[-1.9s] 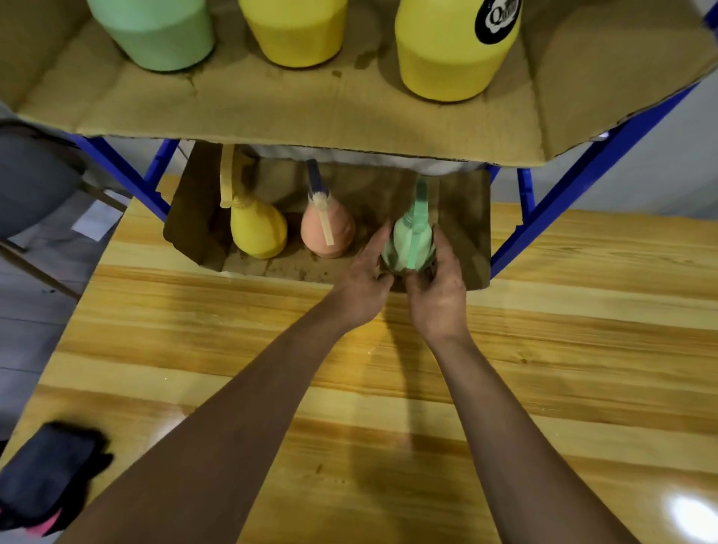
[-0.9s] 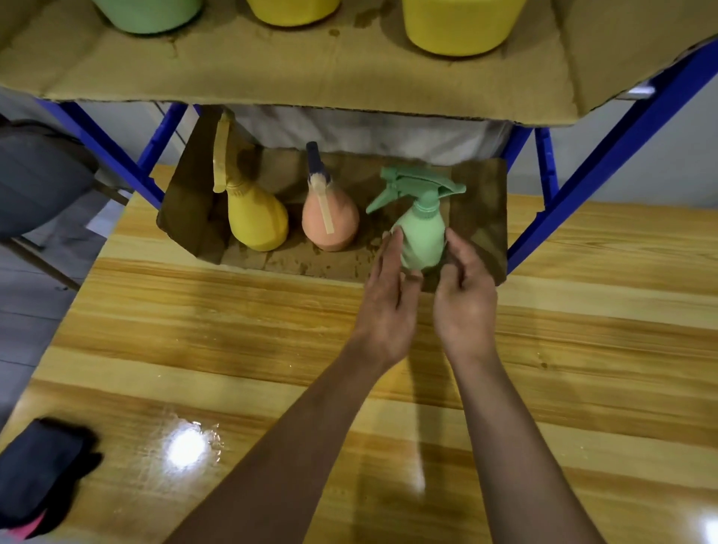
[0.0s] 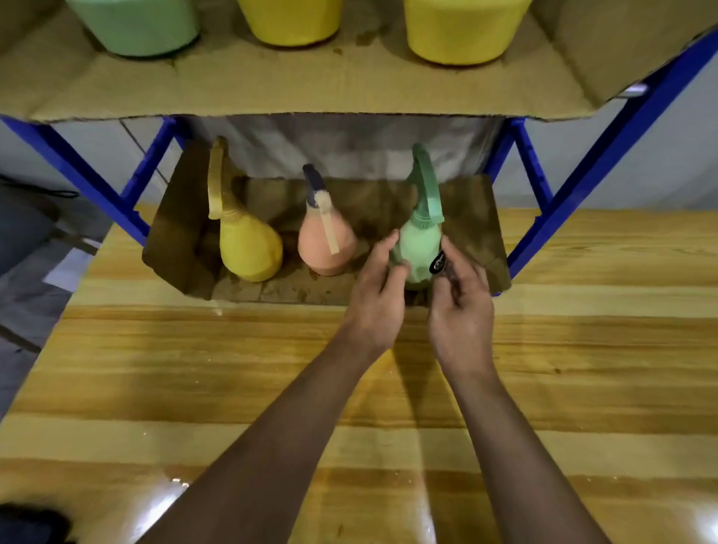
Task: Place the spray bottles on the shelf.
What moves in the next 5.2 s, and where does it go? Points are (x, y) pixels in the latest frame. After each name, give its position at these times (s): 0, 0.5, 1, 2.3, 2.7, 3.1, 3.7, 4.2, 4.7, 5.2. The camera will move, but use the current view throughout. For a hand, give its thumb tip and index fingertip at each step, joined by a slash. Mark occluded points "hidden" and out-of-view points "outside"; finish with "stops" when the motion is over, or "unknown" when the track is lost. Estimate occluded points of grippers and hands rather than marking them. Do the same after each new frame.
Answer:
left hand: (403, 261)/(397, 230) (400, 280)/(389, 238) (407, 290)/(391, 241) (300, 269)/(292, 234) (315, 274)/(310, 241) (297, 246)/(316, 220) (304, 243)/(310, 216) (304, 246)/(310, 217) (307, 248)/(308, 217) (311, 252)/(306, 221)
right hand: (441, 278)/(447, 236) (432, 283)/(446, 239) (428, 283)/(441, 239) (353, 241)/(366, 216) (357, 247)/(357, 225) (354, 250)/(363, 226) (341, 260)/(356, 226) (356, 261)/(373, 231) (381, 274)/(387, 254) (392, 267)/(437, 220)

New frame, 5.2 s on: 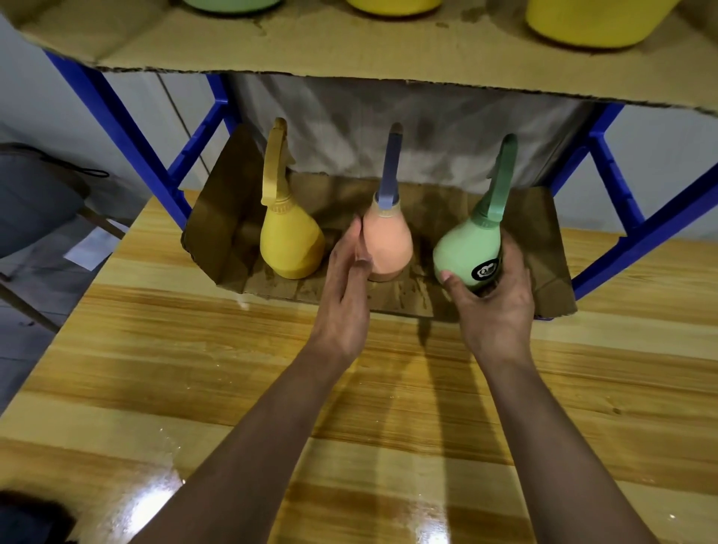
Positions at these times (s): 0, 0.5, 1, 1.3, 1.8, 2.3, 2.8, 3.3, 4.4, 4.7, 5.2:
pink spray bottle: (386, 231) (370, 234) stops
small yellow spray bottle: (289, 231) (289, 231) (290, 225) (290, 218) (275, 209) stops
large green spray bottle: (230, 4) (230, 4) (230, 4) (230, 4) (230, 4) (230, 4) outside outside outside outside outside
large yellow spray bottle: (394, 6) (394, 6) (394, 6) (394, 6) (394, 6) (394, 6) (394, 6) (394, 6) (394, 6) (394, 6) outside
left hand: (360, 252)/(357, 218) (332, 283)/(332, 249) (267, 253)/(267, 218) (272, 246)/(270, 208) (258, 265)/(266, 229) outside outside outside outside outside outside
right hand: (443, 277)/(499, 231) (428, 300)/(455, 269) (294, 274)/(321, 225) (297, 268)/(323, 219) (304, 264)/(308, 211) outside outside outside outside outside outside

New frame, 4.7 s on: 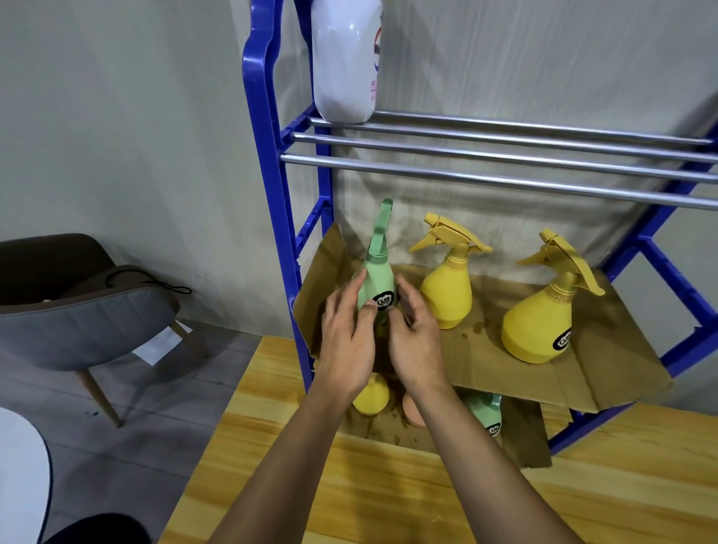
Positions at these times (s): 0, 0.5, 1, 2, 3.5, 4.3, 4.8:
large yellow spray bottle: (541, 317) (541, 317) (541, 317) (541, 317) (520, 302) (513, 302) (514, 304)
left hand: (365, 302)/(364, 268) (440, 315)/(440, 282) (440, 294)/(436, 270) (439, 304)/(430, 273) (533, 328)/(525, 297) (470, 307)/(432, 267) (470, 315)/(435, 272)
right hand: (390, 305)/(397, 273) (478, 300)/(486, 274) (476, 310)/(473, 286) (460, 321)/(471, 295) (541, 322)/(559, 299) (529, 323)/(558, 297) (538, 326)/(566, 302)

